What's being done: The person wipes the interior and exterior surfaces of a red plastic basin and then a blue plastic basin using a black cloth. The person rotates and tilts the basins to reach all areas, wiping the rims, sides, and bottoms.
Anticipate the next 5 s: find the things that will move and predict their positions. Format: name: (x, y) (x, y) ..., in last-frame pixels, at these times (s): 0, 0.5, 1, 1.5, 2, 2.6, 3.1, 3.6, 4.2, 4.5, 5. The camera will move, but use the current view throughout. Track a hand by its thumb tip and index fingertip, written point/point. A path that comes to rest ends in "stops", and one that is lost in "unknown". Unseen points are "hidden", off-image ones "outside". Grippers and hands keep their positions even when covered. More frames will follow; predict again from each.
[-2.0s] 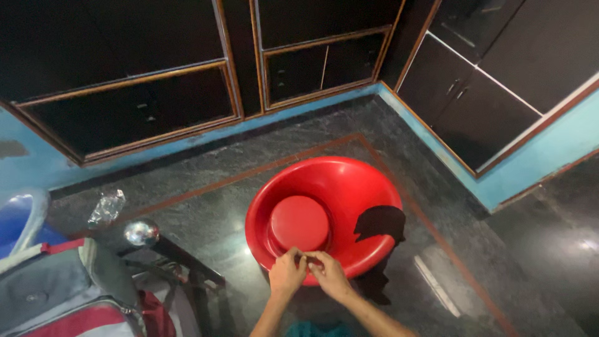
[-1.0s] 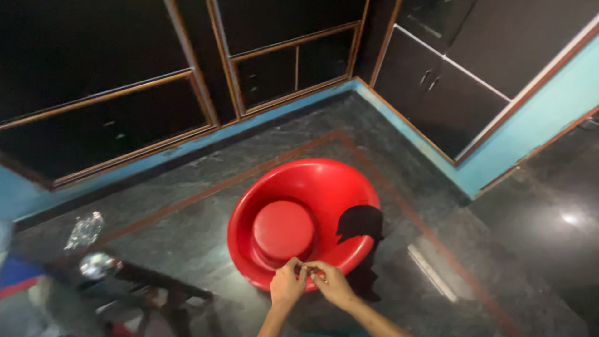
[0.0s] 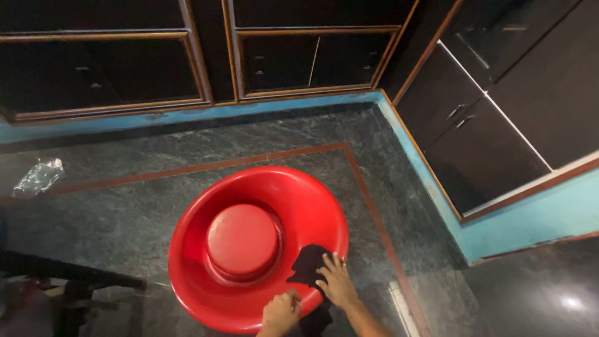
red plastic basin: (258, 246) (258, 246) (258, 246) (258, 246) (262, 226) (268, 219) (285, 199) (279, 200) (279, 200) (279, 200) (297, 199)
black cloth: (311, 268) (306, 279) (290, 301) (292, 277) (306, 264) (309, 261) (358, 209) (292, 253) (291, 228) (289, 232) (289, 219)
left hand: (299, 304)/(297, 301) (297, 297)/(298, 280) (260, 320)/(259, 305) (265, 315)/(265, 303) (278, 309)/(277, 300) (300, 274)/(299, 266) (299, 270)/(297, 262) (275, 259)/(273, 244) (213, 237)/(212, 228) (226, 227)/(221, 214) (222, 195)/(206, 179)
right hand: (317, 282)/(317, 268) (292, 285)/(300, 271) (305, 303)/(303, 298) (287, 304)/(283, 281) (316, 279)/(302, 264) (312, 262)/(323, 245) (354, 207)/(356, 201) (288, 238)/(284, 246) (280, 216)/(287, 205) (288, 209)/(303, 200) (261, 217)/(265, 207)

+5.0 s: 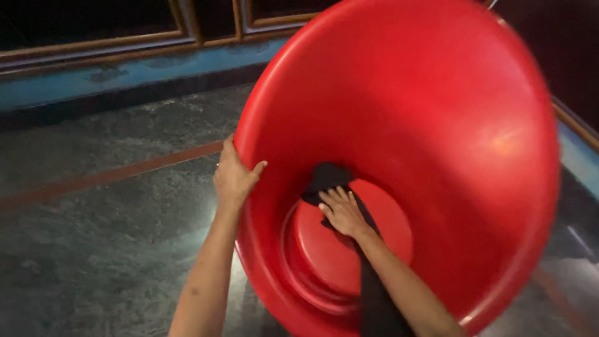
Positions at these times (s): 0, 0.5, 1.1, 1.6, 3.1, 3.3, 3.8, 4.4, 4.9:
red plastic basin: (393, 168) (390, 176) (392, 187) (385, 187) (386, 181) (383, 182) (384, 179) (390, 182) (387, 177)
black cloth: (351, 211) (353, 224) (343, 234) (352, 250) (347, 267) (356, 272) (346, 254) (343, 257) (313, 265)
left hand: (265, 163)/(232, 133) (268, 174)/(234, 145) (266, 178)/(233, 148) (263, 178)/(230, 147) (264, 176)/(232, 147) (263, 178)/(230, 148) (262, 177)/(230, 148) (259, 168)/(228, 145) (251, 162)/(234, 144)
right hand: (322, 207)/(325, 190) (326, 181)/(331, 182) (338, 223)/(337, 213) (327, 188)/(337, 181) (307, 291)/(301, 279) (307, 225)/(308, 218) (301, 257)/(305, 257) (285, 244)/(292, 242) (274, 192)/(284, 170)

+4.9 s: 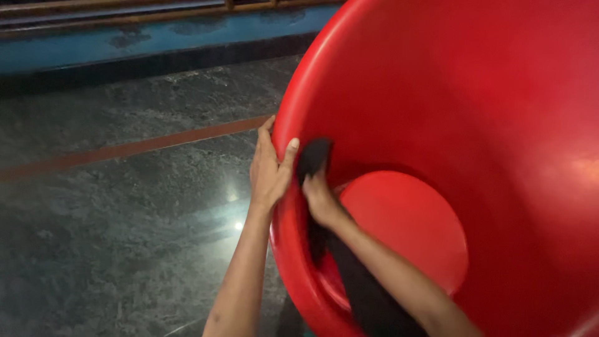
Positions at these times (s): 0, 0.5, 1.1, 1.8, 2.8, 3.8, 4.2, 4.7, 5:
red plastic basin: (435, 167) (449, 157) (450, 159) (447, 158) (465, 157) (461, 161) (452, 161) (453, 156) (428, 141)
black cloth: (348, 262) (341, 238) (352, 250) (364, 241) (391, 249) (370, 261) (414, 267) (400, 240) (395, 259)
left hand: (295, 137)/(271, 117) (255, 134)/(276, 118) (303, 147)/(273, 122) (299, 155)/(278, 110) (302, 146)/(280, 104) (306, 144)/(285, 99) (307, 141)/(284, 98) (306, 139)/(277, 97) (298, 139)/(265, 102)
right hand: (307, 177)/(317, 153) (299, 219)/(310, 187) (327, 202)/(327, 178) (335, 179)/(344, 170) (380, 220)/(383, 201) (346, 249)/(331, 237) (403, 230)/(415, 212) (383, 186)/(394, 172) (370, 244)/(359, 218)

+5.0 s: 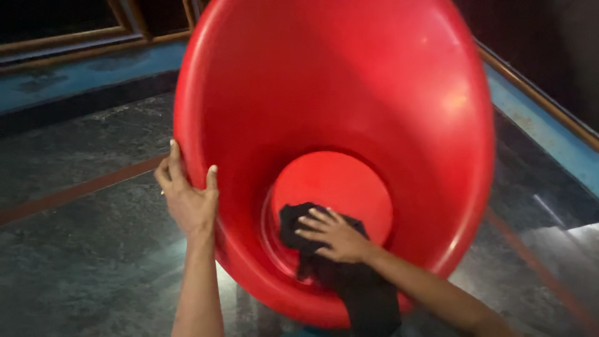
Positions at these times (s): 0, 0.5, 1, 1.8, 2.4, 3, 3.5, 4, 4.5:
red plastic basin: (335, 150) (327, 138) (325, 142) (307, 137) (328, 132) (332, 134) (338, 143) (336, 139) (348, 136)
black cloth: (342, 262) (318, 206) (350, 230) (325, 235) (316, 210) (294, 209) (318, 243) (328, 242) (324, 199)
left hand: (215, 169)/(170, 140) (215, 174)/(168, 151) (207, 182)/(158, 159) (198, 189)/(151, 171) (215, 156)/(169, 131) (217, 143)/(176, 110) (227, 141)/(186, 105) (227, 146)/(186, 110) (227, 143)/(190, 113)
right hand: (317, 252)/(303, 230) (296, 201)/(302, 179) (327, 211)/(328, 182) (313, 252)/(298, 219) (303, 203)/(309, 183) (277, 205)/(285, 179) (304, 223)/(299, 202) (310, 217)/(312, 192) (297, 148)/(309, 129)

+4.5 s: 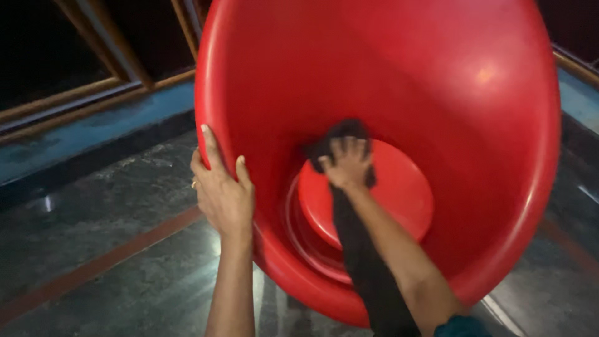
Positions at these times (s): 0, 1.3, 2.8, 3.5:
red plastic basin: (376, 145) (377, 131) (355, 212) (344, 217)
black cloth: (354, 215) (515, 306) (554, 239) (489, 203)
left hand: (241, 158)/(201, 127) (340, 293)/(348, 248) (438, 193)/(391, 138) (404, 233)/(375, 173)
right hand: (323, 160)/(336, 139) (542, 258)/(524, 256) outside (449, 144)/(460, 107)

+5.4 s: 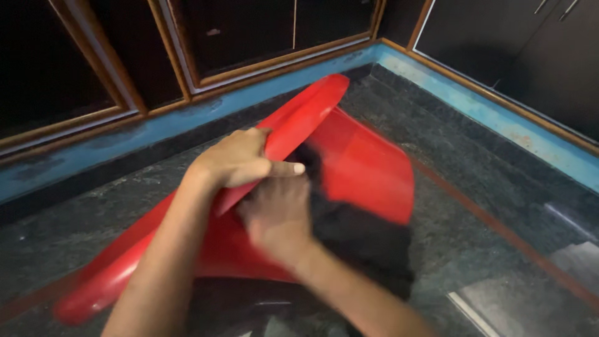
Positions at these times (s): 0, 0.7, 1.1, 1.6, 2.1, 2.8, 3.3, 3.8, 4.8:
red plastic basin: (267, 201) (259, 207) (249, 180) (239, 180) (229, 189) (236, 193) (231, 189) (207, 208) (186, 197)
black cloth: (346, 229) (344, 210) (330, 229) (245, 257) (307, 218) (345, 206) (220, 220) (308, 198) (352, 206)
left hand: (296, 176)/(275, 148) (287, 161)/(267, 128) (158, 208)/(145, 179) (180, 209)/(155, 189) (172, 188)/(149, 176) (173, 193)/(151, 177) (176, 191)/(148, 175) (168, 197)/(149, 182) (122, 138)/(92, 119)
right hand: (247, 207)/(258, 170) (299, 185)/(306, 158) (303, 157)/(312, 128) (210, 186)/(212, 163) (286, 151)/(297, 122) (342, 150)/(353, 131) (192, 232)/(191, 188) (289, 177)/(298, 164) (360, 182)/(356, 190)

